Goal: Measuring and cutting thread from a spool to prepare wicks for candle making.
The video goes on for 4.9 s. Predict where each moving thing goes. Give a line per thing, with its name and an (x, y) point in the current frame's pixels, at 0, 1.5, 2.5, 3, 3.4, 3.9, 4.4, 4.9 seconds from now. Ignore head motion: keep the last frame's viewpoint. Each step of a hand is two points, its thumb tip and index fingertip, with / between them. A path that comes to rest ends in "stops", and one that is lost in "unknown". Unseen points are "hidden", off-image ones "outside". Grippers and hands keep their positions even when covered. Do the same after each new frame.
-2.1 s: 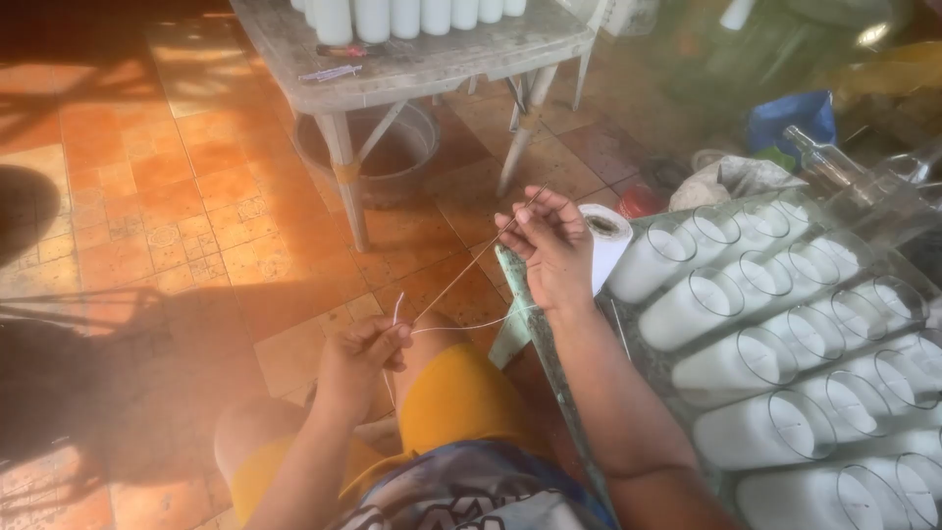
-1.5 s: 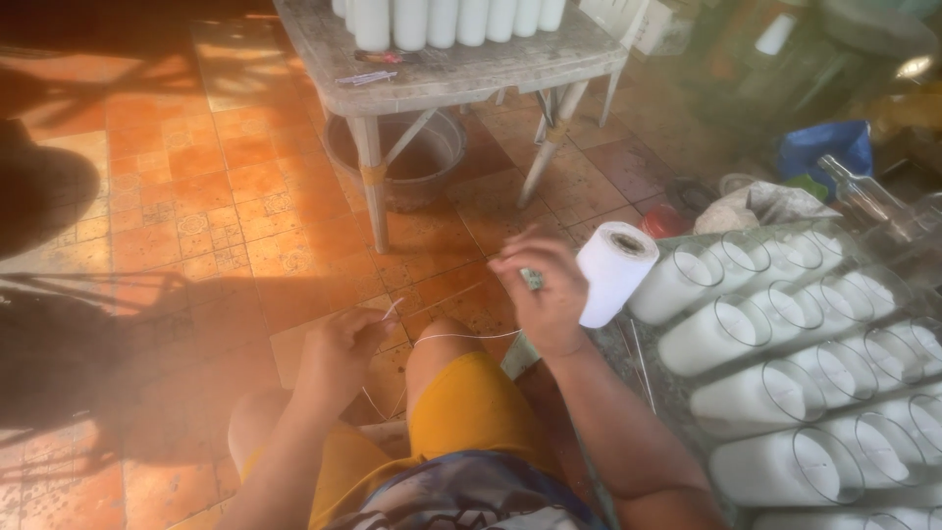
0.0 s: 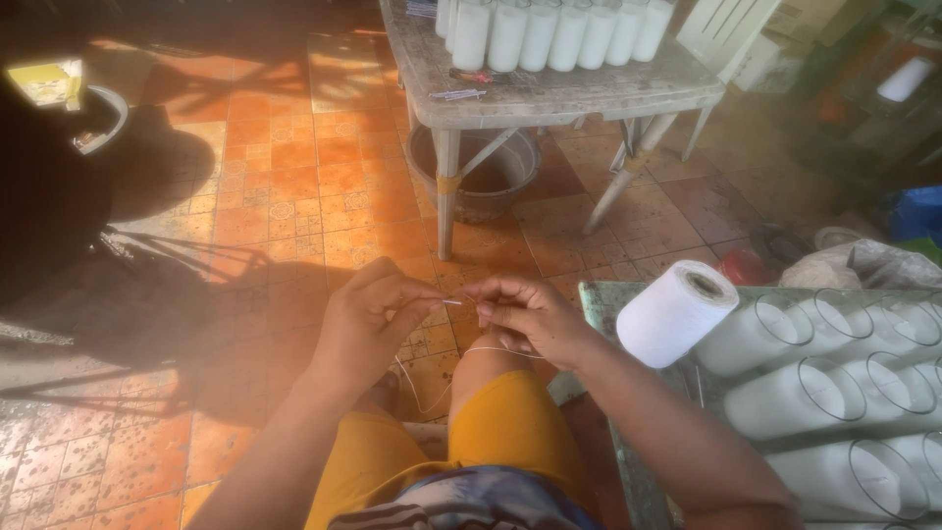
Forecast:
thin wooden stick: (508, 303) (512, 315) (544, 311) (558, 299) (564, 298) (549, 299) (559, 292) (549, 297)
white wick thread: (446, 386) (436, 385) (433, 389) (463, 354) (467, 355) (460, 356) (476, 352) (463, 354)
left hand: (436, 299)/(438, 296) (438, 313)/(439, 310) (436, 305)/(438, 302) (457, 314)/(460, 309) (455, 314)/(460, 312) (458, 299)/(464, 296) (477, 318)/(479, 316) (453, 294)/(445, 289)
right hand: (484, 311)/(463, 303) (453, 312)/(452, 318) (470, 303)/(462, 311) (479, 288)/(468, 291) (480, 288)/(474, 291) (481, 307)/(475, 315) (484, 287)/(476, 290) (482, 307)/(474, 314)

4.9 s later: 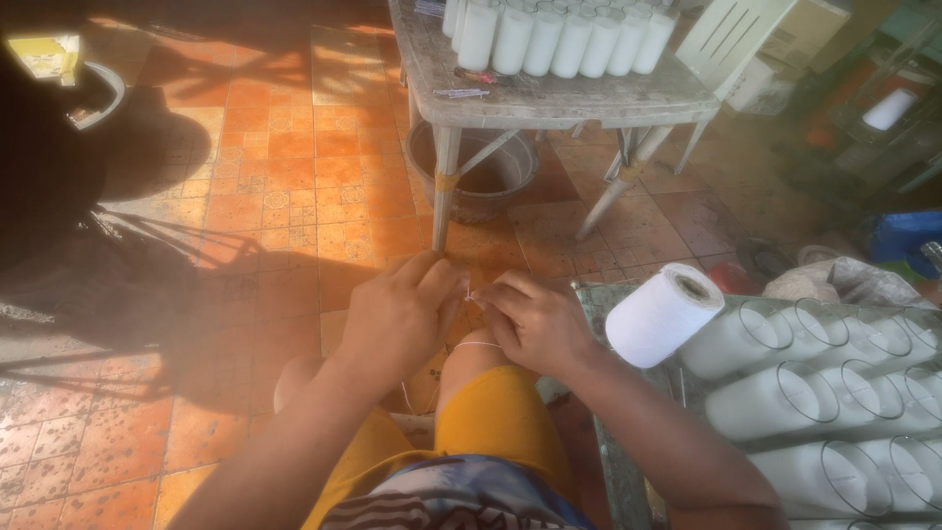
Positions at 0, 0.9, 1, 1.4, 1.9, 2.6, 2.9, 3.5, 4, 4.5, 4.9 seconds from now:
white wick thread: (465, 343) (482, 342) (470, 344) (471, 345) (477, 344) (491, 340) (471, 347) (488, 340) (471, 345) stops
left hand: (458, 284)/(451, 280) (468, 319)/(470, 311) (464, 303)/(464, 292) (452, 286)/(457, 287) (470, 315)/(469, 307) (479, 340)/(481, 335) (465, 284)/(466, 273) (476, 338)/(475, 331) (451, 293)/(453, 292) (461, 284)/(466, 278) (460, 319)/(458, 315)

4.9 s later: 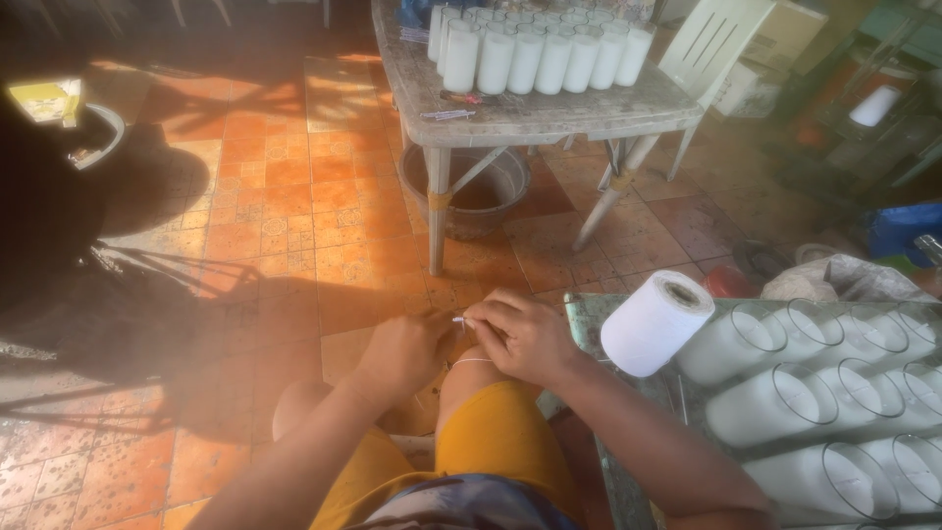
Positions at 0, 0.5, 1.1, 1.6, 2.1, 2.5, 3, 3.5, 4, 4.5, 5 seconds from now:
thin wooden stick: (539, 308) (528, 315) (519, 313) (516, 308) (519, 307) (517, 302) (519, 298) (520, 304) (523, 305) stops
left hand: (450, 334)/(448, 330) (436, 289)/(442, 281) (435, 344)/(438, 339) (437, 361)/(444, 357) (440, 366)/(445, 362) (440, 361)/(442, 360) (438, 363)/(441, 362) (413, 311)/(420, 318) (436, 338)/(436, 327) (432, 302)/(434, 303) (457, 363)/(457, 362)
right hand: (472, 317)/(470, 322) (463, 334)/(462, 339) (452, 335)/(448, 329) (457, 310)/(453, 313) (459, 311)/(442, 311) (463, 303)/(446, 316) (453, 305)/(452, 314) (454, 323)/(455, 329) (458, 319)/(458, 322) (452, 327)/(458, 335) (465, 316)/(466, 317)

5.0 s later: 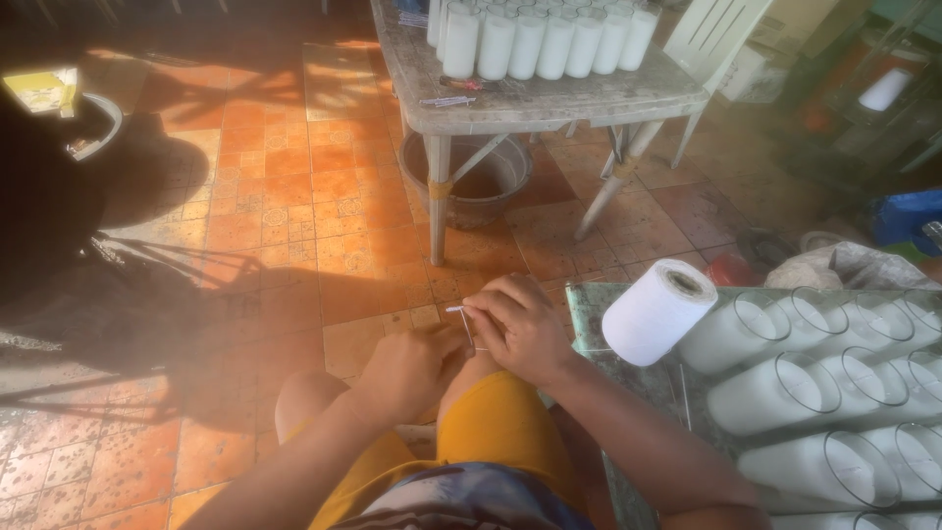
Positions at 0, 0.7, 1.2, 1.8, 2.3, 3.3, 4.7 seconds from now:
left hand: (460, 352)/(460, 351) (445, 326)/(447, 316) (445, 296)/(447, 287) (474, 356)/(465, 364) (446, 285)/(444, 281) (479, 341)/(458, 358) (466, 319)/(457, 318)
right hand: (468, 306)/(469, 307) (469, 311)/(459, 314) (471, 307)/(466, 315) (475, 304)/(463, 302) (480, 302)/(469, 303) (488, 296)/(473, 296) (489, 297)/(477, 295)

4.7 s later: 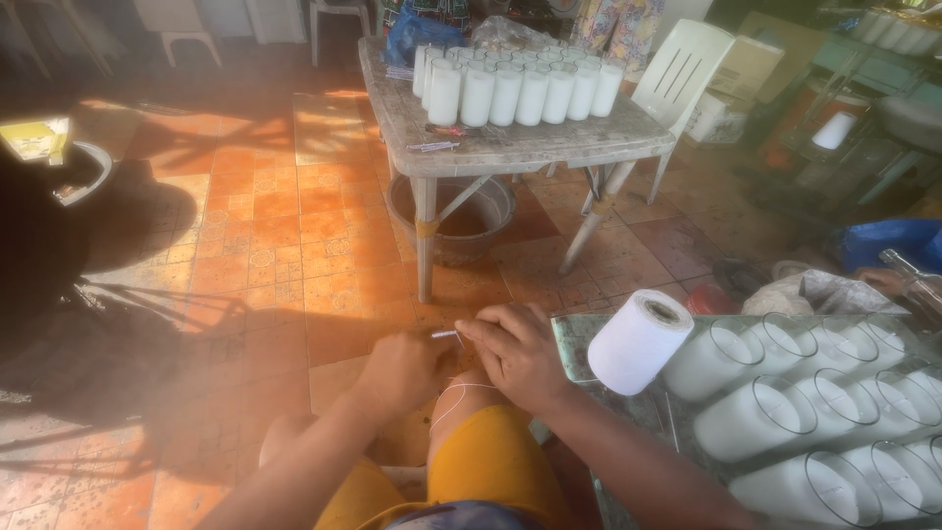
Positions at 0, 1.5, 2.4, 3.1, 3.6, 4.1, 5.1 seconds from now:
thin wooden stick: (520, 319) (520, 318) (513, 349) (486, 405) (366, 253) (309, 291) (477, 361)
white wick thread: (456, 386) (454, 385) (456, 382) (458, 387) (442, 388) (436, 370) (384, 410)
left hand: (453, 355)/(444, 353) (459, 346)/(445, 338) (452, 364)/(468, 369) (463, 444)/(468, 451) (434, 319)/(439, 318) (422, 320)/(429, 321) (433, 378)/(441, 386)
right hand: (474, 331)/(462, 330) (474, 329)/(465, 327) (466, 367)/(463, 369) (469, 438)/(458, 426) (498, 343)/(516, 339) (448, 338)/(445, 317) (452, 373)/(440, 376)

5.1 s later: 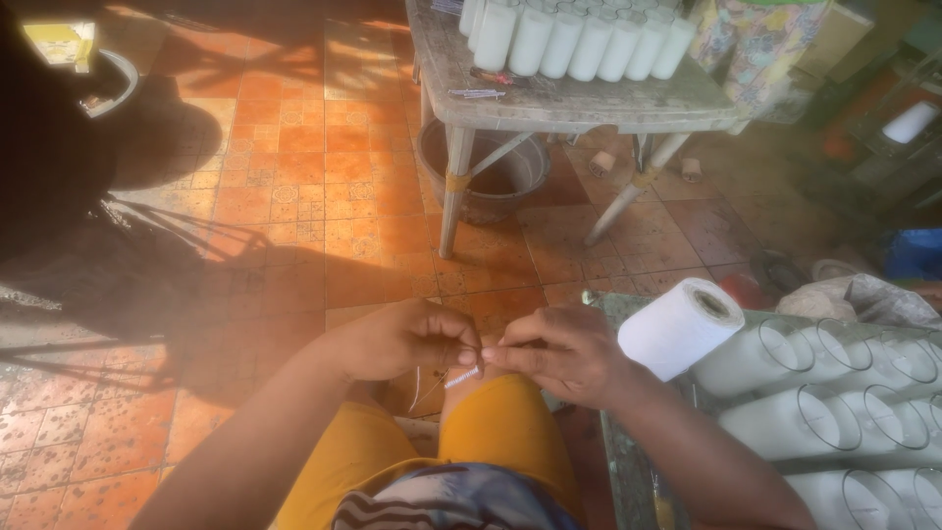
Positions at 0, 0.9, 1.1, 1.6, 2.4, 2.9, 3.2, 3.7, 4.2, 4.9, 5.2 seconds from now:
thin wooden stick: (525, 346) (554, 323) (565, 314) (572, 320) (573, 320) (586, 321) (580, 318) (593, 317) (593, 315) (592, 314) (585, 319)
white wick thread: (422, 386) (478, 350) (476, 350) (485, 350) (485, 354) (507, 355) (486, 353) (495, 354) (532, 345) (533, 346) (484, 355)
left hand: (475, 356)/(481, 364) (475, 284)/(475, 282) (475, 306)/(477, 309) (491, 292)/(496, 285) (483, 281)/(485, 279) (503, 331)/(504, 326) (491, 285)/(496, 291) (507, 315)/(512, 307) (520, 353)/(525, 347) (520, 342)/(507, 353) (497, 282)/(499, 281)
right hand: (501, 358)/(488, 359) (522, 323)/(497, 332) (529, 315)/(510, 317) (541, 318)/(514, 327) (542, 317)/(517, 326) (541, 309)/(522, 319) (543, 314)/(519, 317) (552, 310)/(531, 321) (554, 307)/(531, 309) (555, 306)/(532, 305) (547, 318)/(530, 324)

